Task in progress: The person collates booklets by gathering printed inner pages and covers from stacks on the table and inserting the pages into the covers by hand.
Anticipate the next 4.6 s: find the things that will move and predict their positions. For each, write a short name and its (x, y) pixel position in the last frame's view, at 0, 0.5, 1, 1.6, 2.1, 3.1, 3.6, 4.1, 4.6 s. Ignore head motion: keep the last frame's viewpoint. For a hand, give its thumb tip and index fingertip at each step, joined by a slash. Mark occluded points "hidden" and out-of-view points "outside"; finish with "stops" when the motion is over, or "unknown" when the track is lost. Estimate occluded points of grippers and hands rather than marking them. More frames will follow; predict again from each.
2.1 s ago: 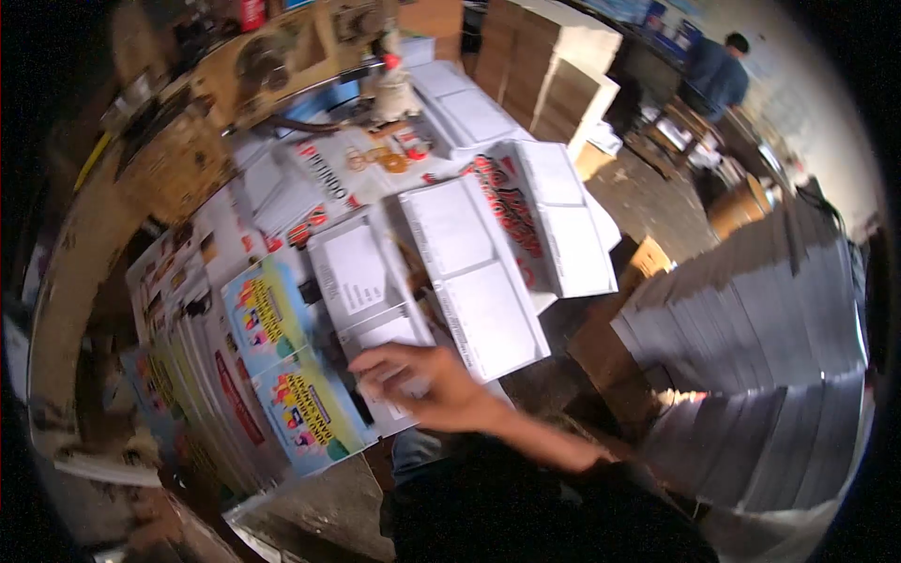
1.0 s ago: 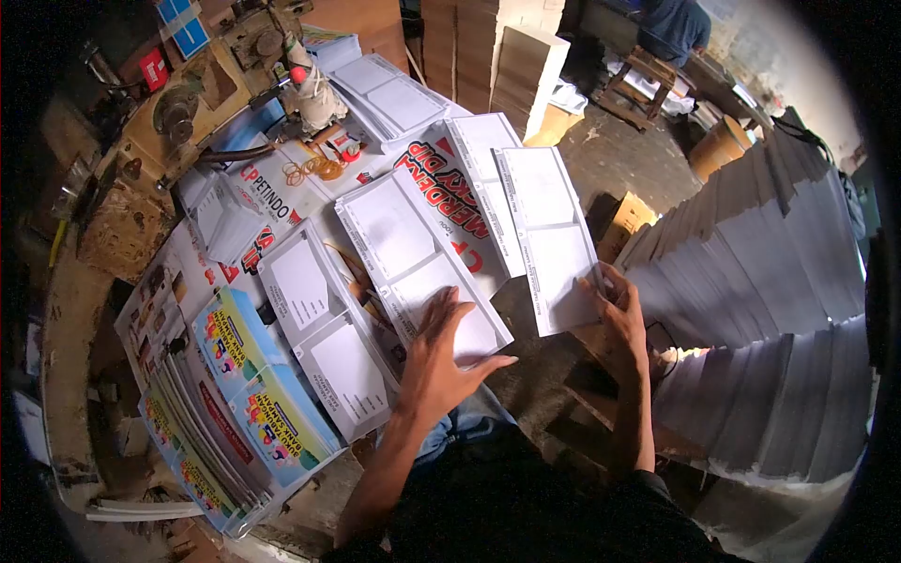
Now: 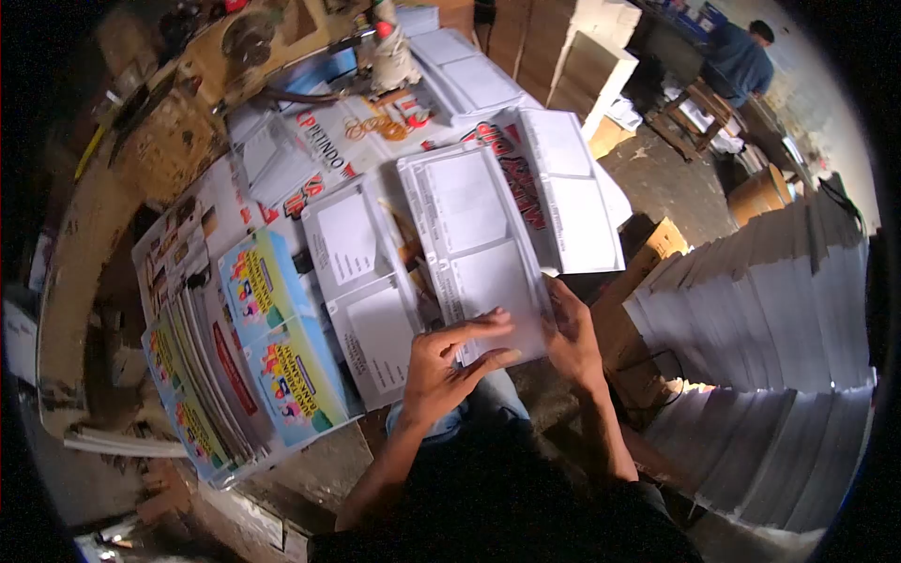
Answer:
white printed inner pages: (479, 253) (471, 256) (330, 306) (337, 308) (292, 318) hidden hidden hidden hidden
colorful booklet cover: (279, 331) (279, 331) (279, 331) (279, 331) (263, 332) (190, 385) (183, 390) stops
white printed inner pages: hidden hidden hidden hidden hidden (511, 188) (573, 189) (603, 219) (592, 226)
left hand: (505, 353)/(493, 333) (412, 384)/(394, 363) (370, 410)/(353, 390) (333, 434)/(308, 404) (275, 435)/(273, 431) (194, 432)/(175, 422) (422, 343)/(410, 305) (518, 343)/(510, 324) (536, 346)/(512, 330)
right hand: (531, 310)/(543, 278) (525, 295)/(539, 281) (421, 348)/(427, 312) (396, 343)/(431, 309) (365, 368)/(376, 319) (373, 386)/(361, 361) (618, 258)/(632, 250) (629, 287)/(634, 274) (622, 308)/(630, 287)

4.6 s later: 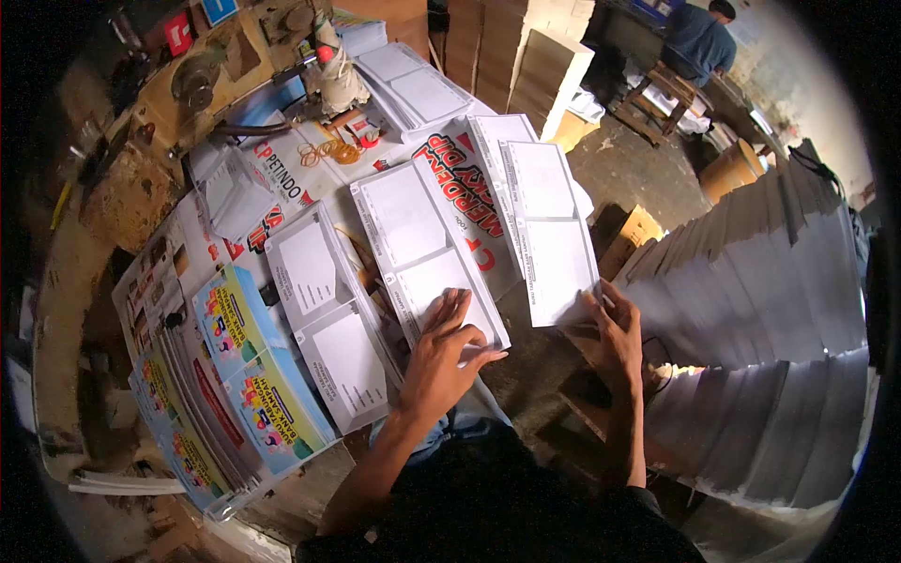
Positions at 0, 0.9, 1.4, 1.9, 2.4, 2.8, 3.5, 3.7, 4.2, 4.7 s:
white printed inner pages: (549, 228) (408, 276) (392, 277) (328, 314) (321, 329) (302, 337) hidden hidden hidden hidden
colorful booklet cover: (253, 360) (253, 360) (253, 360) (253, 360) (253, 360) (249, 365) (232, 390) (176, 415) (170, 433) (170, 433)
white printed inner pages: hidden hidden hidden hidden hidden hidden hidden (520, 188) (520, 188) (568, 211)
left hand: (500, 356)/(475, 343) (390, 399)/(364, 379) (343, 412)/(340, 412) (363, 421)/(354, 415) (318, 457)/(285, 425) (291, 447)/(279, 442) (218, 440)/(212, 435) (180, 463)/(169, 450) (167, 433)/(137, 430) (505, 356)/(480, 297)
right hand: (591, 306)/(598, 284) (489, 308)/(509, 305) (452, 320)/(472, 272) (410, 348)/(422, 298) (388, 340)/(416, 314) (367, 365)/(379, 322) (267, 444)/(257, 400) (270, 453)/(247, 414) (518, 210)/(541, 192) (597, 230)/(609, 228)

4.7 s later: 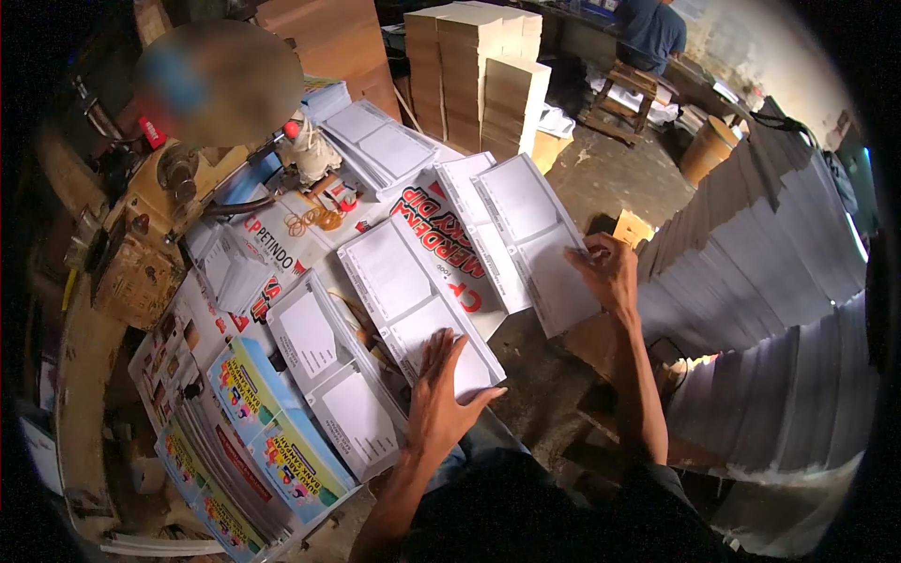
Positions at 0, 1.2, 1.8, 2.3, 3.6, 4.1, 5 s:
white printed inner pages: (542, 239) (425, 313) (425, 316) (423, 311) (344, 378) (308, 379) hidden
colorful booklet cover: (270, 429) (270, 429) (270, 429) (270, 429) (257, 427) (254, 417) (208, 477)
left hand: (500, 389)/(467, 338) (457, 402)/(451, 384) (387, 458)/(369, 443) (378, 460)/(367, 468) (278, 509)/(284, 507) (272, 518)/(272, 507) (210, 517)/(201, 511)
right hand: (572, 251)/(584, 247) (472, 329)/(475, 295) (448, 336)/(466, 307) (457, 341)/(468, 293) (364, 405)/(371, 362) (337, 406)/(321, 360) (280, 512)/(258, 464)

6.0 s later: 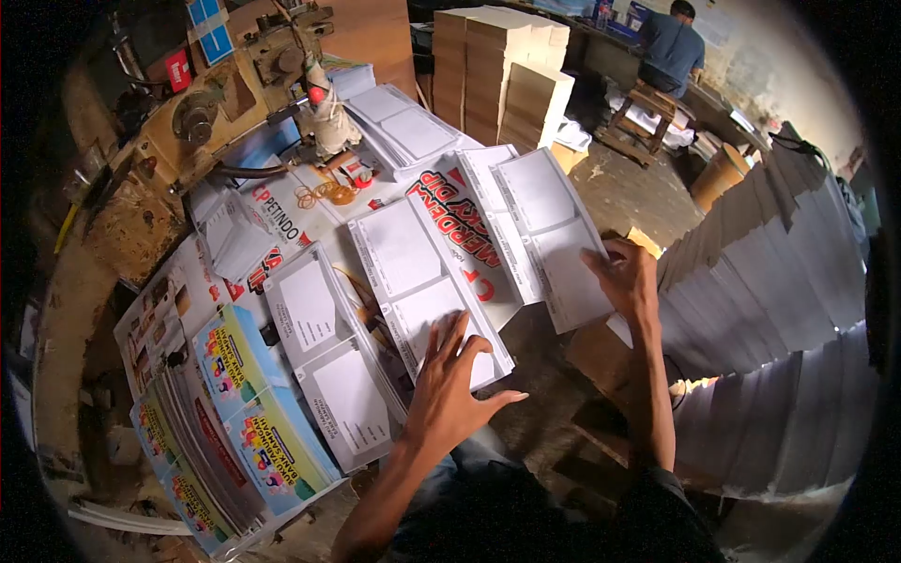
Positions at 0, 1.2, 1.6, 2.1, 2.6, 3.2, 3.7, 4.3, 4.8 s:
white printed inner pages: (556, 236) (404, 303) (406, 307) (281, 367) (282, 386) (220, 444) hidden hidden hidden
colorful booklet cover: (256, 401) (256, 401) (256, 401) (256, 401) (256, 401) (251, 400) (201, 448) (177, 467) (177, 467)
white printed inner pages: hidden hidden hidden hidden hidden hidden hidden (462, 230) (513, 219)
left hand: (506, 383)/(484, 334) (435, 413)/(415, 377) (386, 439)/(358, 393) (352, 453)/(340, 444) (309, 502)/(280, 465) (261, 497)/(264, 491) (188, 490)/(176, 478) (172, 487)/(159, 478) (487, 386)/(466, 363)
right hand: (588, 254)/(603, 251) (489, 309)/(496, 288) (477, 305)/(504, 292) (396, 368)/(394, 324) (374, 355)/(389, 332) (276, 430)/(291, 391) (265, 501)/(243, 445) (368, 420)/(357, 398) (562, 252)/(576, 243)

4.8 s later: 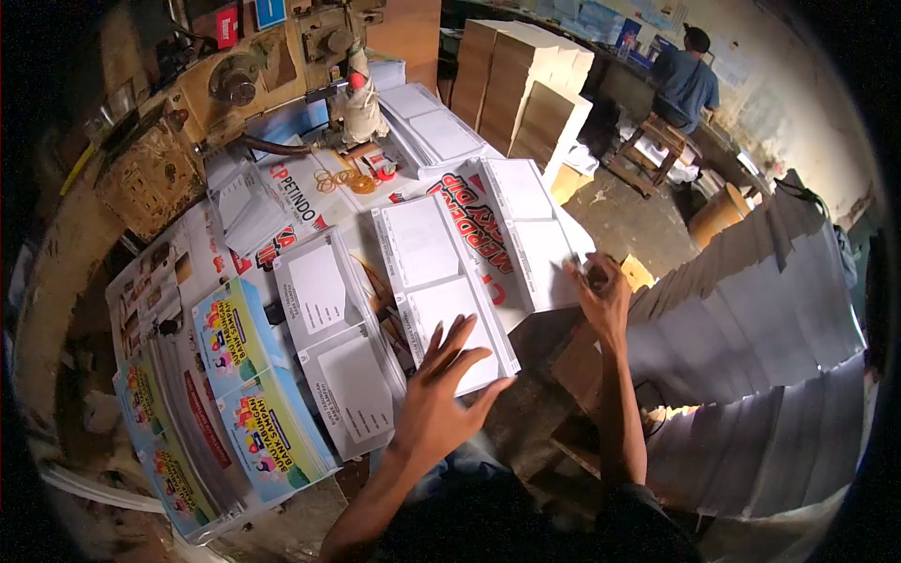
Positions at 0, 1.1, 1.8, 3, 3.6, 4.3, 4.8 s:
white printed inner pages: (535, 229) (470, 279) (433, 297) (314, 357) (246, 405) hidden hidden
colorful booklet cover: (253, 383) (253, 383) (253, 383) (253, 383) (251, 376) (138, 436) (152, 442)
left hand: (500, 384)/(483, 360) (459, 382)/(453, 363) (387, 428)/(369, 418) (304, 483)/(270, 430) (245, 481)/(250, 461) (150, 487)/(136, 472) (165, 443)/(135, 422)
right hand: (575, 266)/(587, 260) (509, 334)/(511, 293) (482, 333)/(491, 302) (384, 380)/(398, 346) (295, 422)/(304, 385) (304, 463)/(286, 415) (539, 275)/(554, 252)

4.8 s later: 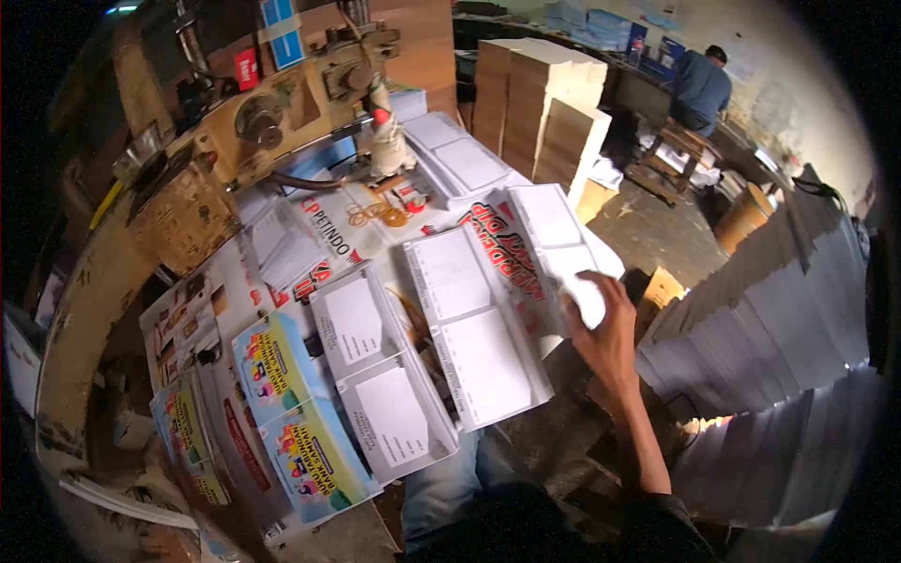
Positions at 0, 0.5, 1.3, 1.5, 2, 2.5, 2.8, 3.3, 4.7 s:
white printed inner pages: (560, 251) (599, 275) (476, 322) (484, 324) (485, 308) (395, 375) (398, 372) (328, 425) hidden
colorful booklet cover: (296, 408) (296, 408) (296, 408) (296, 408) (296, 408) (296, 408) (288, 414) (273, 412) (204, 469)
left hand: (207, 467)/(177, 448) (537, 402)/(521, 374) (511, 423)/(498, 406) (455, 454)/(423, 426) (418, 458)/(401, 461) (371, 497)/(340, 472) (335, 499)/(318, 489) (300, 503)/(299, 506) (475, 424)/(462, 410)
right hand: (570, 303)/(582, 280) (634, 308)/(641, 302) (533, 364)/(533, 335) (543, 343)/(549, 337) (520, 363)/(536, 323) (446, 410)/(449, 378) (442, 405)/(456, 379) (339, 460)/(345, 415) (590, 289)/(610, 273)

